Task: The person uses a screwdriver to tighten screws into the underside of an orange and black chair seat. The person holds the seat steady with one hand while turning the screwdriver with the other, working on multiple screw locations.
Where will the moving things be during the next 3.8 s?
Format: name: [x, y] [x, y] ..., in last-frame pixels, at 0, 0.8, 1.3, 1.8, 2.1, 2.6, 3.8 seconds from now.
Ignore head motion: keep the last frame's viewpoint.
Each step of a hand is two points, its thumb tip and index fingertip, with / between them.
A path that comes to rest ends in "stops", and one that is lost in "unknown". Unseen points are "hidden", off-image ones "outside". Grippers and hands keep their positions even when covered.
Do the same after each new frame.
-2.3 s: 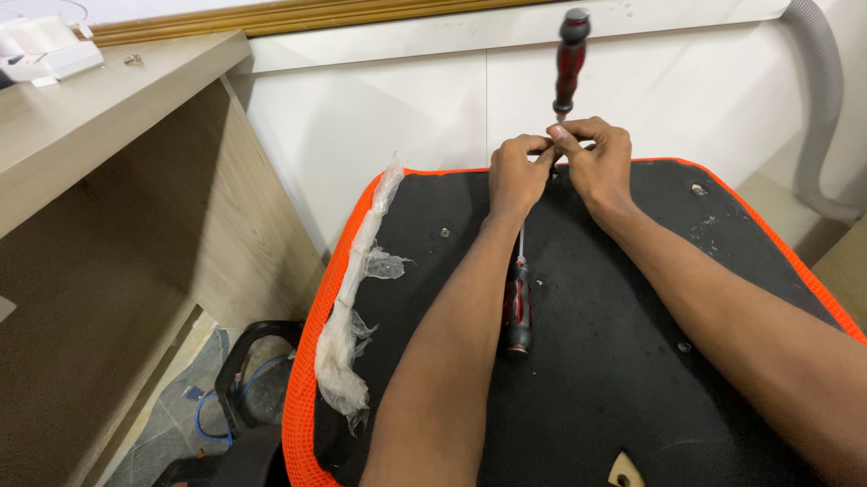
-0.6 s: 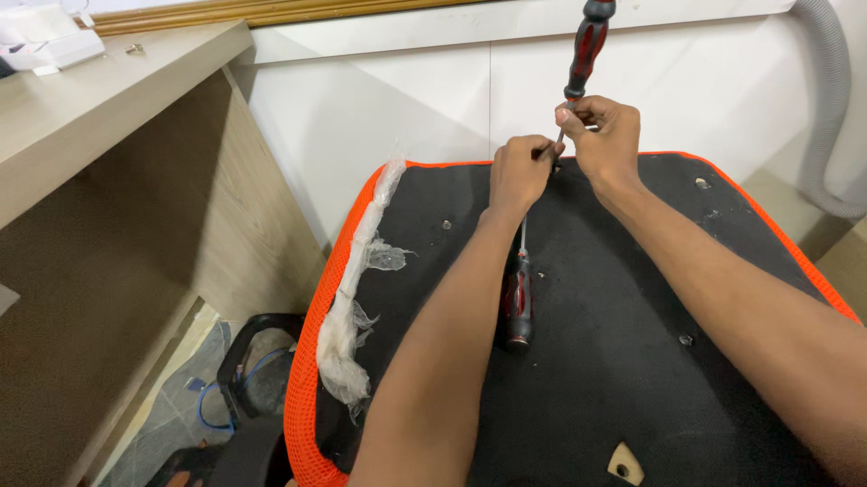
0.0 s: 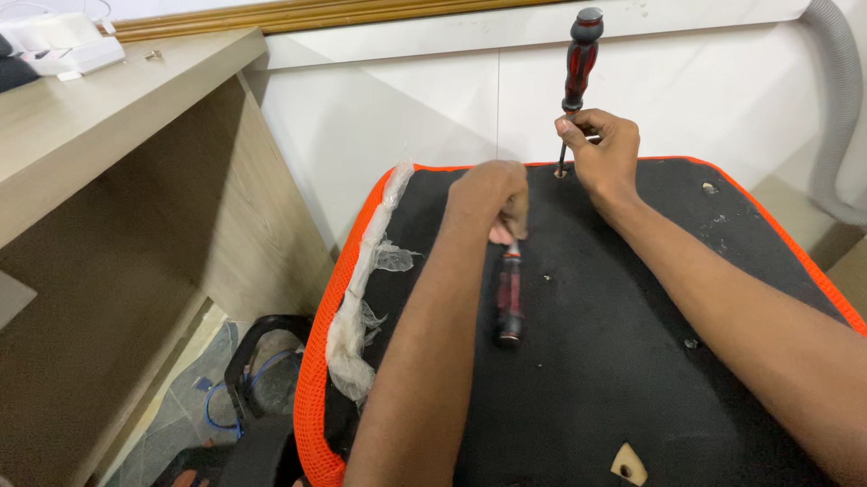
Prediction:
large red and black screwdriver: [574, 92] [588, 91] [576, 89] [580, 87] [603, 92] [593, 87] [571, 85]
red and black screwdriver: [509, 277] [445, 261] stops
left hand: [519, 242]/[511, 238] [570, 139]/[572, 127] [566, 135]/[566, 133] [564, 141]/[565, 137] [566, 140]/[568, 140] [567, 141]/[567, 141] [564, 133]/[563, 129]
right hand: [557, 122]/[559, 129] [568, 123]/[569, 125] [564, 125]/[568, 125] [565, 122]/[568, 124] [568, 121]/[574, 123] [567, 121]/[574, 122] [560, 120]/[571, 108]

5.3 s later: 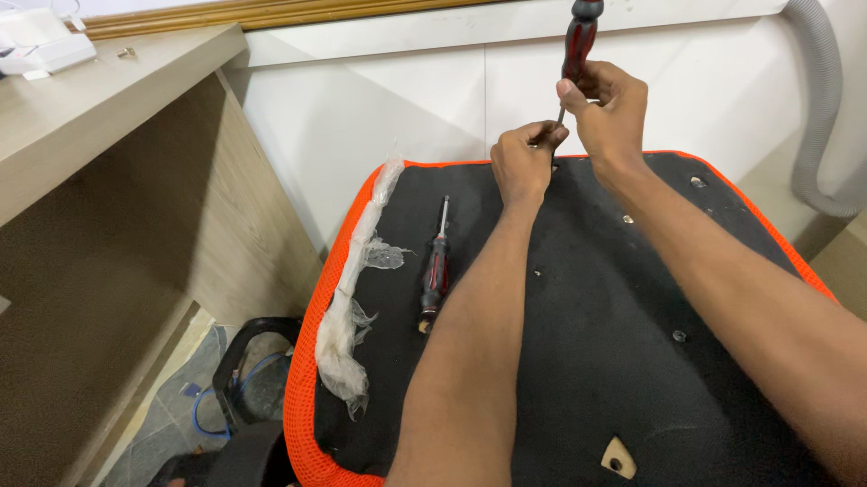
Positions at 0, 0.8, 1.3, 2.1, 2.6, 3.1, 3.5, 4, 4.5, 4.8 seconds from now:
large red and black screwdriver: [572, 73] [567, 73] [575, 71] [628, 71] [650, 126] [652, 141] [657, 141] [638, 93] [623, 103] [602, 105]
orange and black chair seat: [574, 321] [574, 321] [574, 321] [574, 321] [574, 317] [542, 283] stops
dark metal screw: [553, 164] [558, 160] [564, 157] hidden hidden hidden hidden hidden [443, 211] [443, 211]
left hand: [565, 128]/[560, 128] [565, 129]/[566, 127] [575, 134]/[571, 130] [567, 152]/[559, 144] [535, 180]/[533, 178] [493, 169]/[484, 151] [480, 182]/[477, 175] [480, 190]/[483, 193] [563, 173]/[573, 161] [590, 160]/[584, 154]
right hand: [561, 84]/[564, 73] [574, 81]/[564, 68] [579, 82]/[570, 70] [624, 73]/[622, 63] [653, 112]/[636, 116] [660, 131]/[644, 136] [663, 136]/[650, 136] [637, 96]/[635, 83] [616, 109]/[620, 92] [587, 115]/[605, 104]

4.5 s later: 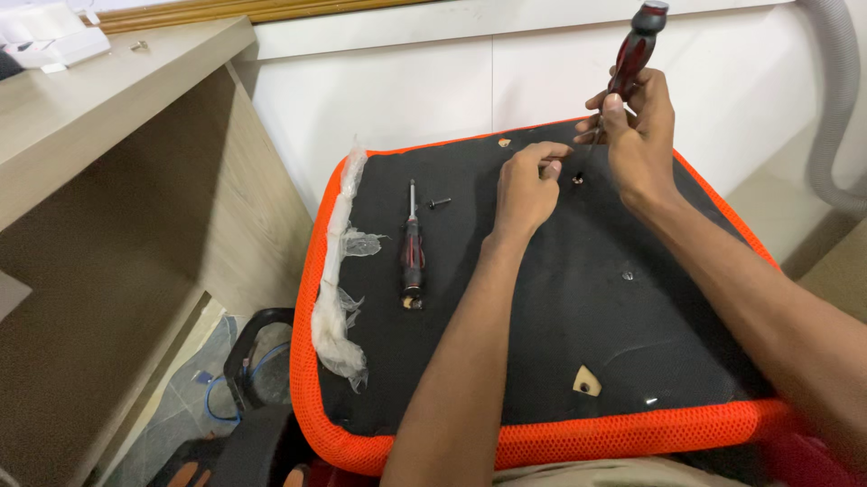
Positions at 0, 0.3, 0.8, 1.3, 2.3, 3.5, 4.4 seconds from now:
large red and black screwdriver: [618, 89] [596, 92] [607, 93] [611, 93] [594, 94] [605, 94] [605, 93]
left hand: [559, 163]/[569, 151] [585, 148]/[580, 142] [588, 150]/[582, 150] [584, 153]/[581, 155] [579, 155]/[576, 163] [584, 156]/[583, 161] [587, 156]/[588, 156]
right hand: [611, 96]/[615, 78] [581, 102]/[599, 91] [579, 50]/[600, 88] [573, 106]/[578, 111] [582, 133]/[581, 137] [591, 131]/[587, 132] [596, 130]/[593, 130]

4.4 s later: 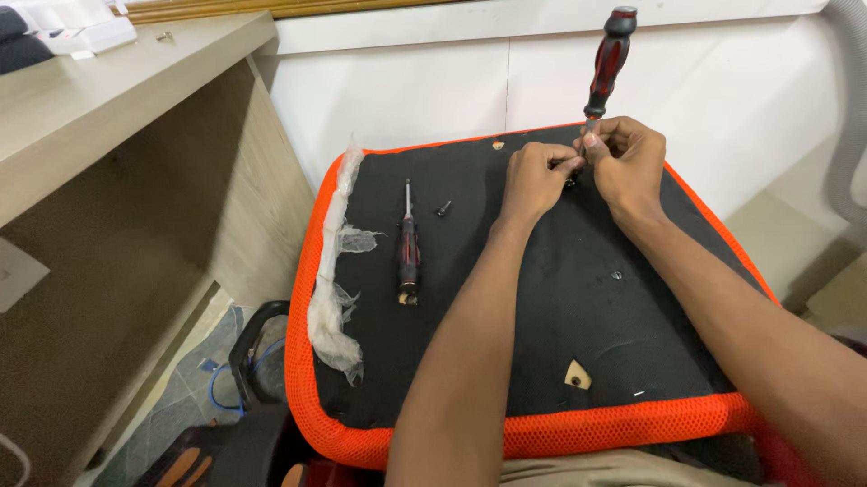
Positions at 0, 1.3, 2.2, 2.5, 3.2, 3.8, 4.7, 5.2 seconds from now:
large red and black screwdriver: [597, 100] [601, 105] [608, 117] [605, 115] [592, 109] [595, 107] [608, 116] [604, 114]
left hand: [580, 160]/[580, 160] [567, 162]/[575, 166] [562, 176]/[568, 169] [558, 181]/[567, 173] [571, 162]/[573, 150] [571, 160]/[568, 161] stops
right hand: [589, 135]/[585, 135] [582, 138]/[587, 145] [583, 151]/[595, 150] [578, 152]/[592, 153] [576, 148]/[579, 141] [580, 142]/[584, 143] [573, 146]/[581, 149] [575, 149]/[580, 145]

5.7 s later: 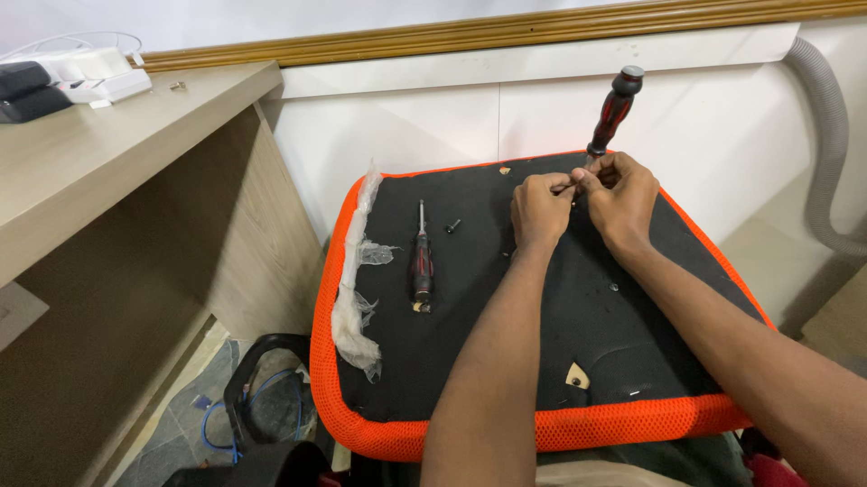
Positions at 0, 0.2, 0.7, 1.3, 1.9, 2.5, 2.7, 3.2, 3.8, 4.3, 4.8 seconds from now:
right hand: [579, 170]/[589, 173] [584, 171]/[587, 172] [577, 164]/[585, 161] [580, 167]/[583, 161] [578, 154]/[586, 153] [581, 162]/[585, 161] [582, 163]/[582, 161] [582, 156]/[592, 158] [581, 159]/[591, 166] [586, 161]/[580, 165] [578, 163]/[589, 164]

